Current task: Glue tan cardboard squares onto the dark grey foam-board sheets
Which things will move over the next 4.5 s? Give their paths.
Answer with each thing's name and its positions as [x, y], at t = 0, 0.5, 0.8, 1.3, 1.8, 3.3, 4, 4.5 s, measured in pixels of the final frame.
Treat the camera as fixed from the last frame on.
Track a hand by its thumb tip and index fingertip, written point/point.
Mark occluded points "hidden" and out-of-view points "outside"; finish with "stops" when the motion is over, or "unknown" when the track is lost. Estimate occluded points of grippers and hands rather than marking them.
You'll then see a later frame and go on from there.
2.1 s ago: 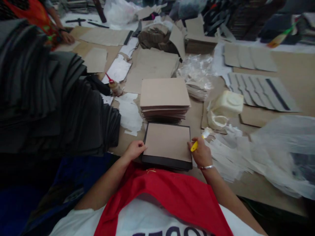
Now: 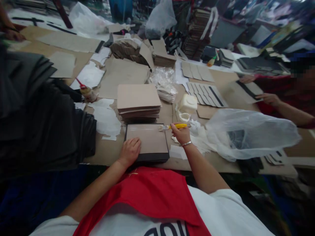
yellow-handled glue brush: [175, 127] [180, 154] [187, 151] [172, 134] [166, 122] [151, 126] [165, 135] [170, 138]
white paper strip: [180, 153] [180, 153] [183, 151] [151, 140] [145, 129] [127, 137] hidden hidden
dark grey foam sheet: hidden hidden hidden hidden hidden outside [63, 138] [144, 142]
left hand: [139, 146]/[141, 142] [144, 146]/[143, 142] [157, 149]/[160, 140] [145, 132]/[142, 134] [132, 125]/[130, 131] unknown
right hand: [170, 123]/[170, 125] [176, 158]/[175, 157] [179, 154]/[179, 152] [165, 139]/[166, 136] [159, 124]/[161, 122] [136, 140]/[138, 129] unknown

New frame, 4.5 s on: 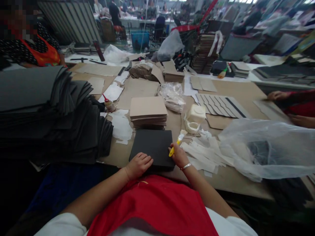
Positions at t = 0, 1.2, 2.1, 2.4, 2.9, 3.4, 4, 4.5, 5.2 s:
yellow-handled glue brush: [176, 145] [166, 89] [193, 120] [177, 121] [185, 139] [178, 141] [178, 141] [177, 143] [176, 137]
dark grey foam sheet: [152, 147] [154, 162] stops
tan cardboard square: [148, 106] [148, 106] [145, 101] [148, 105] [156, 138] [153, 143] stops
left hand: [149, 165]/[154, 161] [156, 116]/[155, 112] [150, 107]/[150, 107] [136, 113]/[133, 115] [136, 140]/[139, 140] [136, 142]/[134, 142] [137, 142]/[135, 143] [137, 143]/[135, 144] [142, 140]/[146, 137]
right hand: [169, 149]/[170, 147] [163, 86]/[162, 89] [189, 119]/[186, 117] [168, 121]/[170, 119] [176, 142]/[179, 141] [171, 143]/[174, 142] [172, 143]/[173, 142] [171, 143]/[173, 142] [169, 140]/[171, 136]

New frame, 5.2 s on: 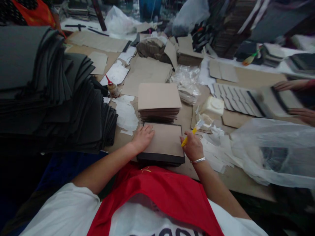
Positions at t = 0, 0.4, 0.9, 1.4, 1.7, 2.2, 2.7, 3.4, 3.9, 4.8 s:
yellow-handled glue brush: [190, 135] [179, 131] [162, 122] [217, 138] [199, 158] [211, 155] [198, 139] [185, 125] [171, 132] [215, 151]
white paper strip: hidden hidden hidden [200, 159] [200, 159] [209, 155] [172, 137] [163, 127] stops
left hand: [151, 135]/[156, 131] [165, 141]/[163, 129] [163, 144]/[162, 137] [163, 145]/[163, 139] [164, 146]/[163, 138] [180, 148]/[184, 138] [164, 131]/[162, 133] [150, 123]/[148, 128] [164, 140]/[165, 128] [156, 143]/[155, 133]
right hand: [181, 137]/[184, 133] [172, 135]/[173, 132] [157, 118]/[158, 120] [215, 135]/[211, 135] [196, 161]/[195, 158] [202, 153]/[203, 152] [190, 140]/[192, 138] [177, 126]/[180, 124] [170, 136]/[166, 132] [211, 154]/[207, 151]

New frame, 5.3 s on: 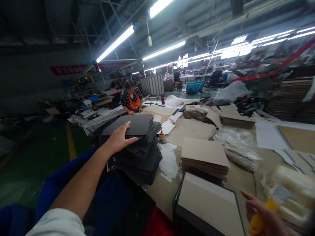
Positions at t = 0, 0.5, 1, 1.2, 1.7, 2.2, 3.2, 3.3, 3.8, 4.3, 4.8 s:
yellow-handled glue brush: outside [263, 233] [246, 221] [251, 213] [200, 143] [215, 140] [251, 188] [256, 195] [257, 234] [243, 228] [247, 228]
dark grey foam sheet: [130, 125] [141, 142] [203, 206] [205, 206] [202, 226] stops
tan cardboard square: [205, 151] [205, 151] [205, 151] [205, 151] [205, 151] [205, 151] [211, 149] [212, 157] [207, 201] [202, 199] [203, 199]
left hand: [136, 137]/[130, 121] [150, 167]/[156, 163] outside/[208, 229] [194, 233]/[204, 222] [217, 182]/[215, 166] [213, 170]/[213, 162] [206, 159]/[203, 154] [208, 171]/[204, 164] [183, 189]/[181, 193] [180, 188]/[178, 192] [181, 190]/[179, 193]

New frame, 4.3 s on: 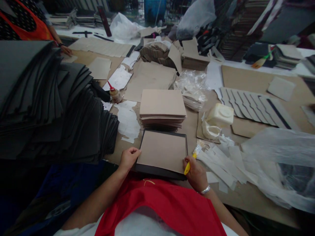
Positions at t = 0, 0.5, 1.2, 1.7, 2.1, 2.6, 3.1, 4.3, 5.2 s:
yellow-handled glue brush: [191, 161] [193, 159] [189, 157] [189, 158] [194, 144] [180, 143] [198, 147] [218, 187] [217, 169]
white paper strip: hidden hidden hidden hidden hidden hidden hidden [221, 186] [220, 173]
left hand: [142, 150]/[141, 153] [143, 151]/[141, 154] [142, 150]/[140, 153] [142, 151]/[139, 154] [157, 146]/[158, 137] [164, 151]/[162, 136] [164, 161]/[165, 152] [183, 183]/[189, 175] [186, 179]/[189, 163]
right hand: [185, 162]/[185, 161] [185, 159]/[186, 158] [182, 159]/[184, 157] [182, 161]/[184, 158] [186, 147]/[185, 142] [175, 148]/[171, 145] [196, 147]/[191, 141] [211, 187]/[210, 183] [208, 167]/[208, 165]

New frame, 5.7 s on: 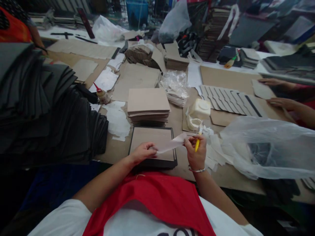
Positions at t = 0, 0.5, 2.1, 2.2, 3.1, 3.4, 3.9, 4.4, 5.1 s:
yellow-handled glue brush: [199, 138] [176, 135] [176, 133] [176, 133] [175, 128] [175, 126] [177, 129] [174, 128] [179, 130]
white paper strip: [171, 144] [154, 136] [152, 132] [153, 132] [152, 131] [154, 133] [153, 132] [151, 131] [154, 131]
left hand: [160, 152]/[157, 151] [139, 136]/[138, 139] [140, 133]/[138, 138] [140, 131]/[136, 136] [140, 130]/[135, 134] [146, 137]/[145, 139] [141, 130]/[138, 134] [139, 129]/[135, 134] [144, 131]/[142, 123]
right hand: [185, 140]/[192, 137] [169, 137]/[171, 134] [172, 135]/[172, 133] unknown

